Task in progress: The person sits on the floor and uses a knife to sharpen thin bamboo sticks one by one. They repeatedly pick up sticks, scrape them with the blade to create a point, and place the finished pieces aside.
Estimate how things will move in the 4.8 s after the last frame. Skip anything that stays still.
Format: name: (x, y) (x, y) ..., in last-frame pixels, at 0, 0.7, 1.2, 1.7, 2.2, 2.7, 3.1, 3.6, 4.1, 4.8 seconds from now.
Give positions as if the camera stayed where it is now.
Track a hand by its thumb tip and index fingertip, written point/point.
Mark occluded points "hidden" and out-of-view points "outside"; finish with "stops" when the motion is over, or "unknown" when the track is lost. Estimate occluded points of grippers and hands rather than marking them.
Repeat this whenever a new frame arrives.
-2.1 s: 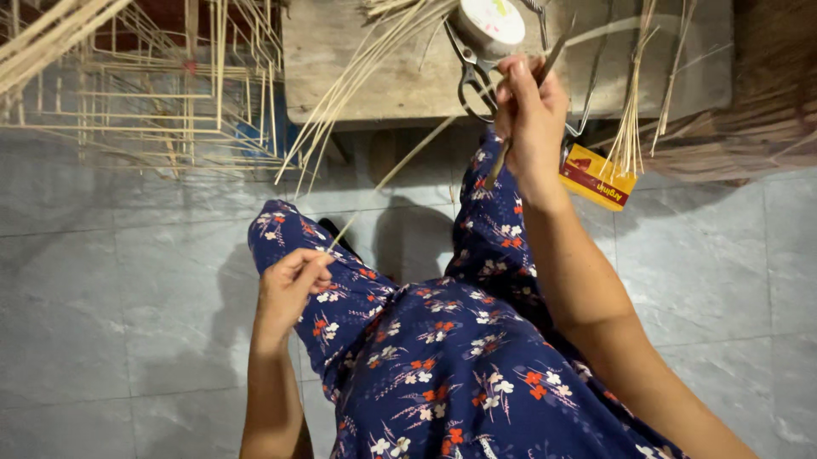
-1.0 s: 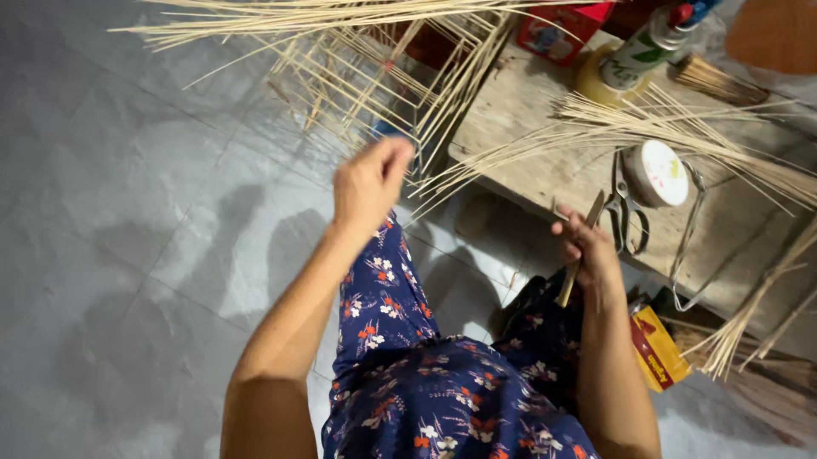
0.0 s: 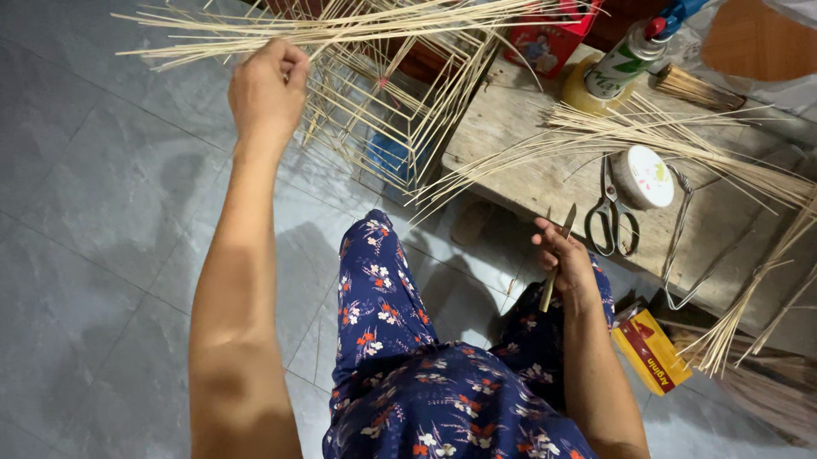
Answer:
small knife: (557, 258) (554, 260) (523, 249) (540, 234) (530, 238) (536, 239) (586, 233) (546, 254) (506, 274) (593, 237)
thin bamboo stick: hidden (375, 62) (469, 173) (525, 204) (522, 209) (542, 207) (536, 213) (503, 172) (513, 177) (504, 170)
left hand: (306, 61)/(301, 63) (338, 131)/(353, 125) (454, 201)/(468, 193) (504, 230)/(516, 225) (514, 210)/(533, 197) (540, 192)/(556, 188) (527, 222)/(536, 215) (511, 164)/(519, 153) (533, 160)/(534, 144) (517, 159)/(521, 146)
right hand: (551, 230)/(540, 221) (567, 221)/(532, 220) (529, 267)/(516, 206) (543, 254)/(539, 198) (535, 257)/(532, 214) (543, 258)/(539, 217) (591, 250)/(590, 208) (657, 273)/(666, 233) (501, 293)/(512, 232) (586, 252)/(601, 216)

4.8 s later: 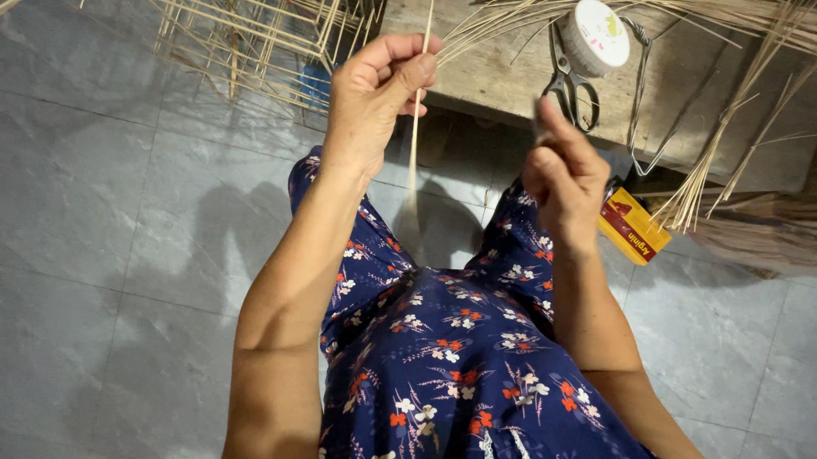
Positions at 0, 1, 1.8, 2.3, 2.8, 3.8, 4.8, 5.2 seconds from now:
small knife: (543, 134) (771, 223) (623, 181) (492, 143) (465, 169) (588, 140) (510, 155) (526, 152)
thin bamboo stick: (420, 79) (394, 98) (293, 95) (394, 201) (495, 151) (474, 189) (480, 164) (490, 142)
left hand: (429, 61)/(434, 43) (264, 134)/(272, 132) (267, 155)/(275, 152) (332, 245)/(342, 249) (429, 194)/(438, 180) (413, 220)/(421, 223) (435, 199)/(444, 204) (432, 192)/(441, 194)
right hand: (538, 153)/(548, 106) outside (608, 188)/(607, 159) (493, 158)/(479, 132) (468, 181)/(457, 160) (584, 144)/(590, 130) (512, 177)/(531, 136) (582, 170)/(600, 119)

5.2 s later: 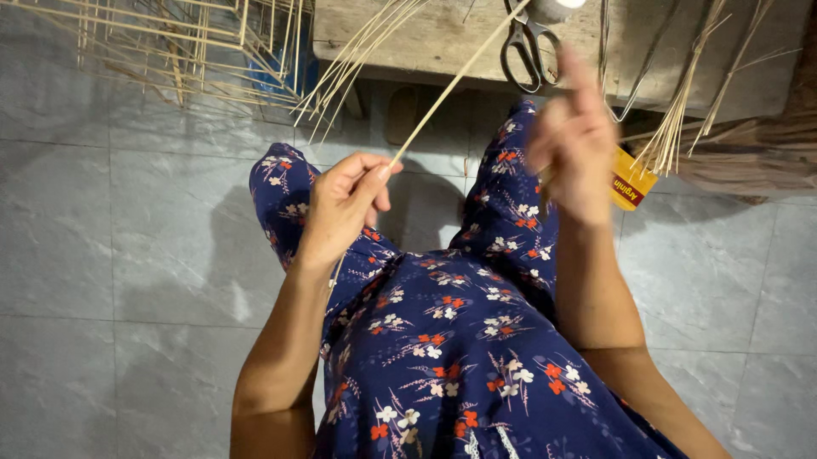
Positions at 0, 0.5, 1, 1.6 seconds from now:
small knife: (483, 107) (505, 100) (461, 122) (445, 136)
thin bamboo stick: (440, 102) (458, 127) (455, 125) (451, 127)
left hand: (387, 169)/(399, 169) (396, 183)/(406, 176) stops
right hand: (543, 119)/(557, 55) (497, 116)/(499, 87) (462, 140)/(461, 117) (444, 155)/(443, 135)

